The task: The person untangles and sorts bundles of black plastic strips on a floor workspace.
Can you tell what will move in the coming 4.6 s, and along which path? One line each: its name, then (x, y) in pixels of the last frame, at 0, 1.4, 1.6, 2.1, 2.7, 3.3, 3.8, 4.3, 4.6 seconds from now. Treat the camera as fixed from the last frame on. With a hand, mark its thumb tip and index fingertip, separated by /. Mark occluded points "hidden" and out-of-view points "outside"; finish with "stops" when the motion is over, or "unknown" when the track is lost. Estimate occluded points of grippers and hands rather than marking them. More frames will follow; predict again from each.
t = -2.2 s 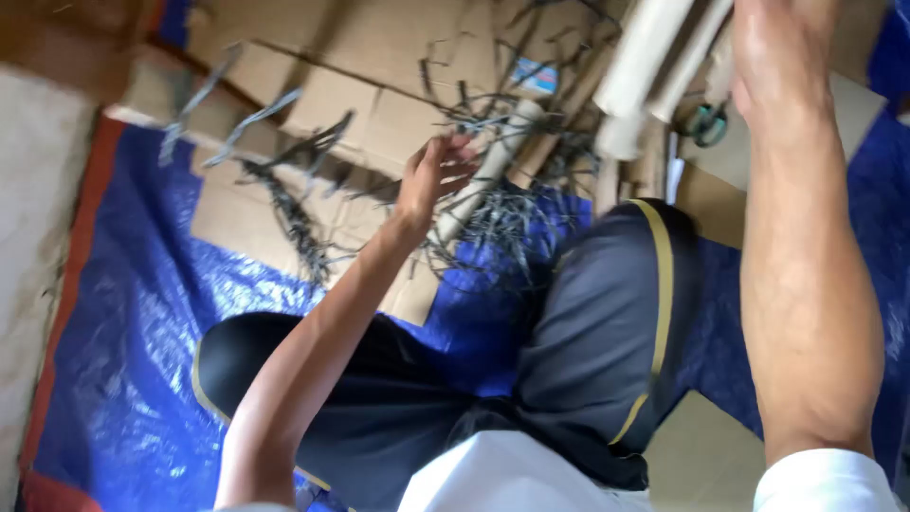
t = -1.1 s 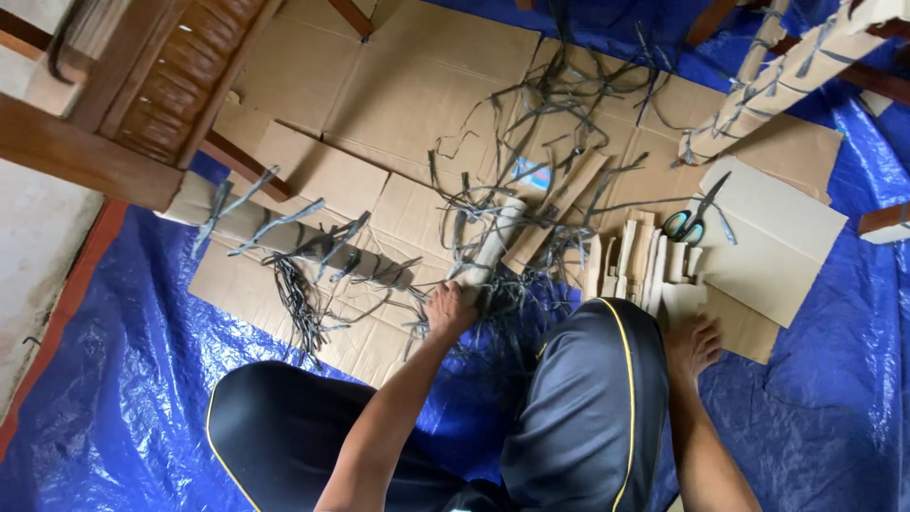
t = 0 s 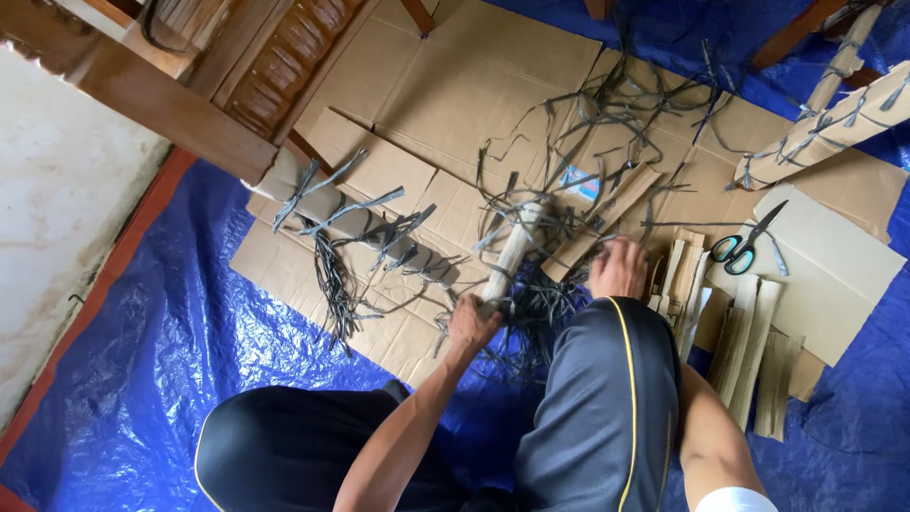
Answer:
pale rolled cardboard sleeve: (512, 256) (520, 242) (517, 212) (499, 150) (527, 168) (551, 177) (562, 178) (569, 171) (582, 169)
brown cardboard strip: (601, 222) (576, 226) (565, 229) (535, 226) (520, 261) (540, 256) (549, 253) (553, 253) (559, 260)
knotted gray plastic tie: hidden hidden hidden (461, 209) (482, 255) (493, 267) (502, 276) (512, 270) (508, 269)
left hand: (498, 315)/(479, 302) (507, 309)/(498, 289) (510, 289)/(506, 273) (472, 262)/(468, 218) (504, 294)/(484, 217) (517, 317)/(505, 232) (509, 332)/(506, 264) (494, 313)/(472, 314) (503, 313)/(471, 328)
right hand: (596, 260)/(608, 246) (584, 230)/(592, 219) (571, 219)/(582, 224) (545, 200)/(548, 208) (544, 177)/(526, 194) (540, 167)/(540, 155) (548, 161)/(545, 153) (545, 172)/(556, 146) (556, 174)/(566, 141)

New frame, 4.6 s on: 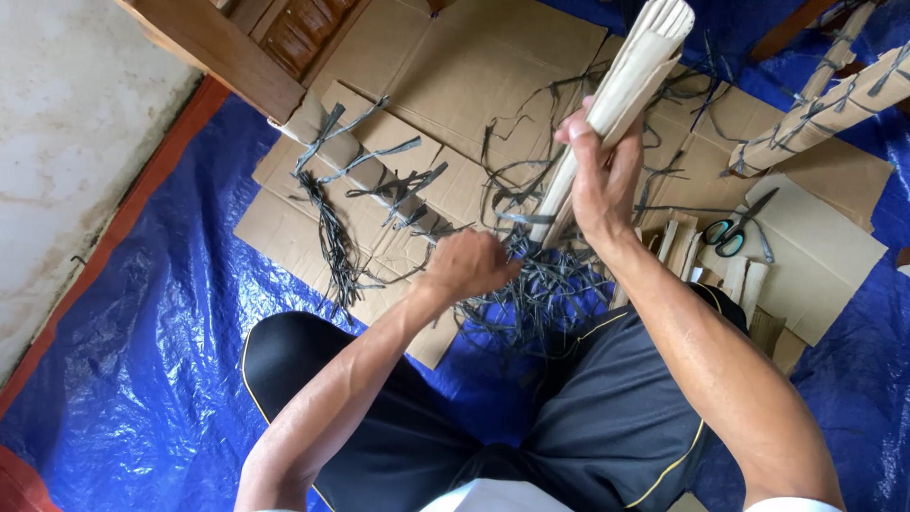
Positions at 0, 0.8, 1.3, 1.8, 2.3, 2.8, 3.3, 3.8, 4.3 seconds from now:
pale rolled cardboard sleeve: (604, 121) (603, 138) (625, 130) (656, 134) (691, 122) (582, 143) (543, 117) (767, 207) (738, 319)
brown cardboard strip: (613, 146) (611, 162) (629, 154) (669, 154) (704, 147) (591, 181) (554, 145) (766, 229) (754, 328)
knotted gray plastic tie: (529, 219) (523, 266) (520, 257) (518, 248) hidden hidden hidden hidden hidden
left hand: (516, 272)/(484, 285) (544, 290)/(526, 252) (554, 266)/(515, 228) (528, 261)/(505, 257) (503, 306)/(500, 243) (564, 284)/(547, 238) (540, 242)/(523, 208) (524, 283)/(510, 236) (515, 322)/(511, 284)
right hand: (581, 125)/(588, 99) (579, 141)/(564, 132) (601, 128)/(588, 119) (647, 115)/(637, 99) (723, 92)/(707, 75) (567, 133)/(552, 124) (507, 168)/(511, 152) (745, 179)/(768, 169) (674, 323)/(720, 322)

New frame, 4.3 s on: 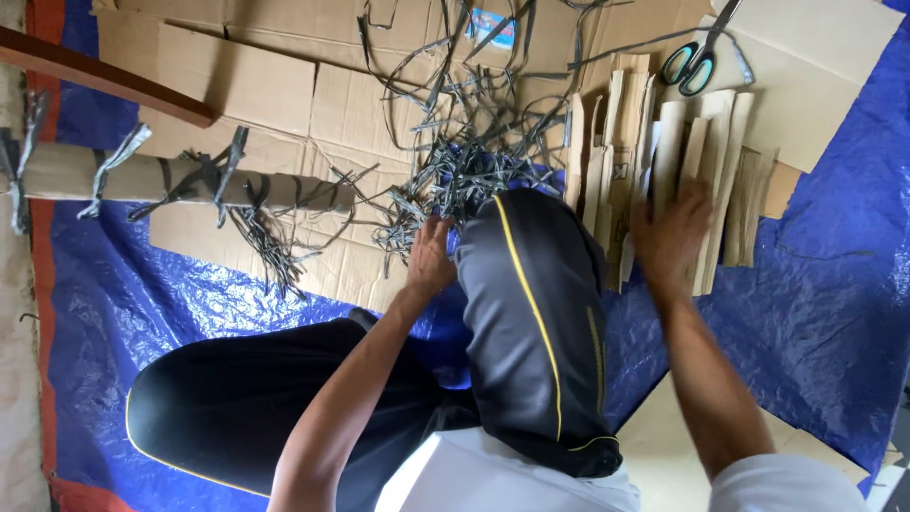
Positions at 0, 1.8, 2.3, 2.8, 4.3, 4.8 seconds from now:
pale rolled cardboard sleeve: (707, 178) hidden (717, 148) stops
tangled pile of black plastic strips: (458, 178) (437, 253) (445, 271) (430, 267) (440, 179) (361, 295)
left hand: (468, 255)/(450, 215) (482, 194)/(417, 181) (513, 203)/(422, 200) (511, 201)/(420, 203) (407, 182)/(409, 179) (351, 134)/(358, 126)

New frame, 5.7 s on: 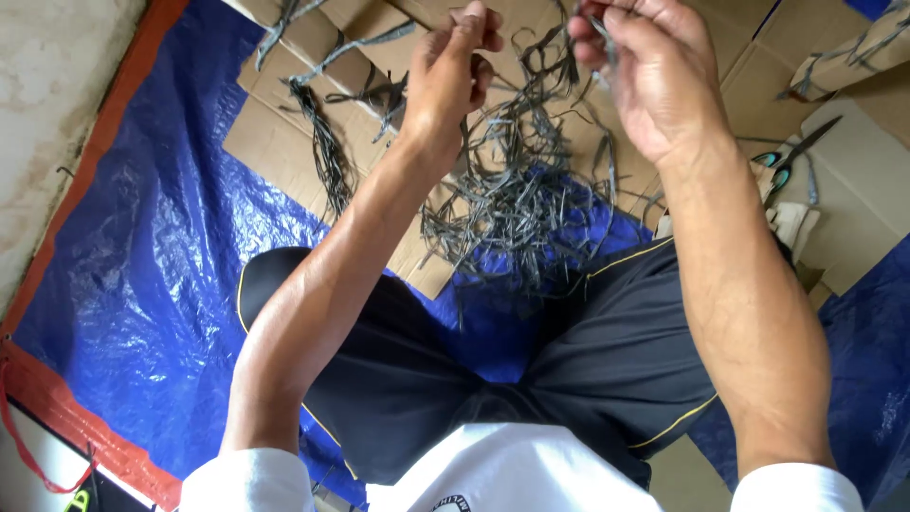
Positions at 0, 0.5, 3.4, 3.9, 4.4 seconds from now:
tangled pile of black plastic strips: (519, 210) (519, 210) (515, 158) (535, 135) (513, 132)
small bundle of black plastic strips: (600, 36) (621, 1) hidden hidden hidden
left hand: (476, 14)/(498, 32) outside/(475, 11) (514, 202)/(519, 194) (517, 49)/(512, 39) (580, 239)/(612, 234)
right hand: (606, 13)/(595, 5) outside/(593, 13) (667, 34)/(658, 82) (672, 37)/(675, 81) unknown

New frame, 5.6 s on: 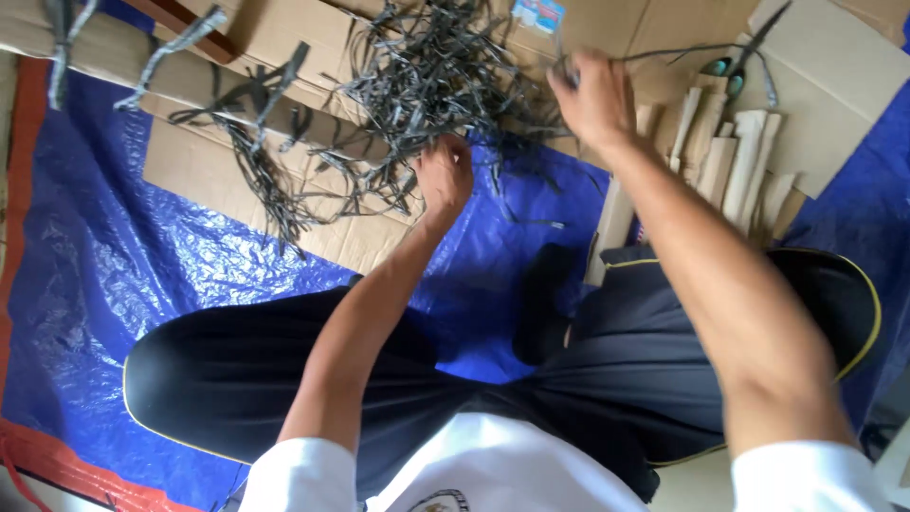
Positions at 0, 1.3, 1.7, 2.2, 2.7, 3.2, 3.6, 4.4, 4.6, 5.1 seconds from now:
tangled pile of black plastic strips: (434, 85) (84, 123) stops
small bundle of black plastic strips: (563, 74) outside outside outside outside outside outside outside outside outside
left hand: (464, 154)/(462, 153) outside outside outside outside outside outside outside outside/(349, 23) (374, 55)/(363, 77)
right hand: (554, 79)/(570, 76) outside outside/(302, 13) outside outside outside outside outside outside outside

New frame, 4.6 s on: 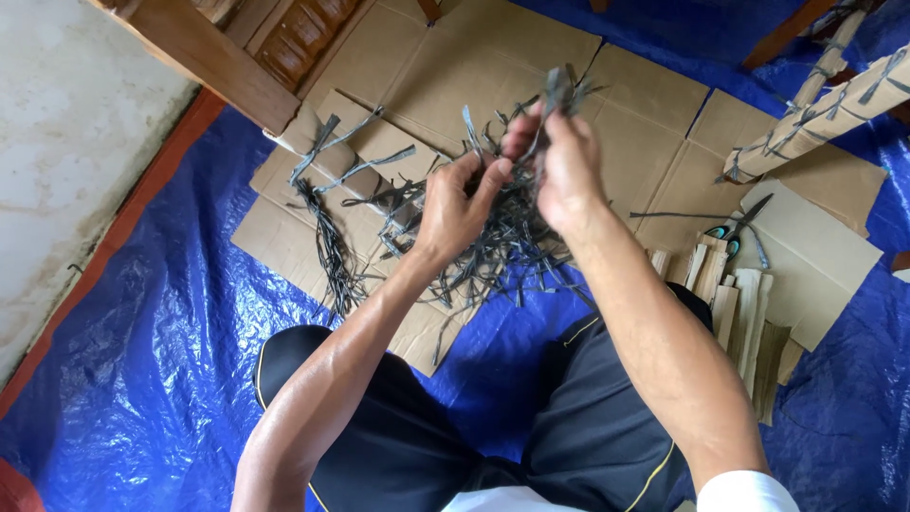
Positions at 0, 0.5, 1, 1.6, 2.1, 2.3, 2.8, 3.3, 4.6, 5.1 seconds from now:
small bundle of black plastic strips: (552, 111) (590, 100) (581, 85) (579, 144) (651, 88) (626, 97) (546, 132) (545, 118) (510, 140) (516, 144)
left hand: (506, 162)/(502, 175) (511, 197)/(491, 208) (474, 146)/(481, 156) (532, 213)/(524, 218) (488, 265)/(486, 260) (514, 239)/(512, 235) (476, 161)/(482, 135) (503, 213)/(519, 196) (482, 122)/(504, 124) (462, 104)/(480, 93)
right hand: (547, 107)/(528, 116) (606, 75)/(580, 83) (561, 91)/(551, 109) (601, 99)/(576, 129) (629, 76)/(628, 106) (603, 84)/(603, 125) (532, 124)/(524, 156) (528, 114)/(505, 125) (498, 149)/(488, 164) (496, 152)/(489, 180)

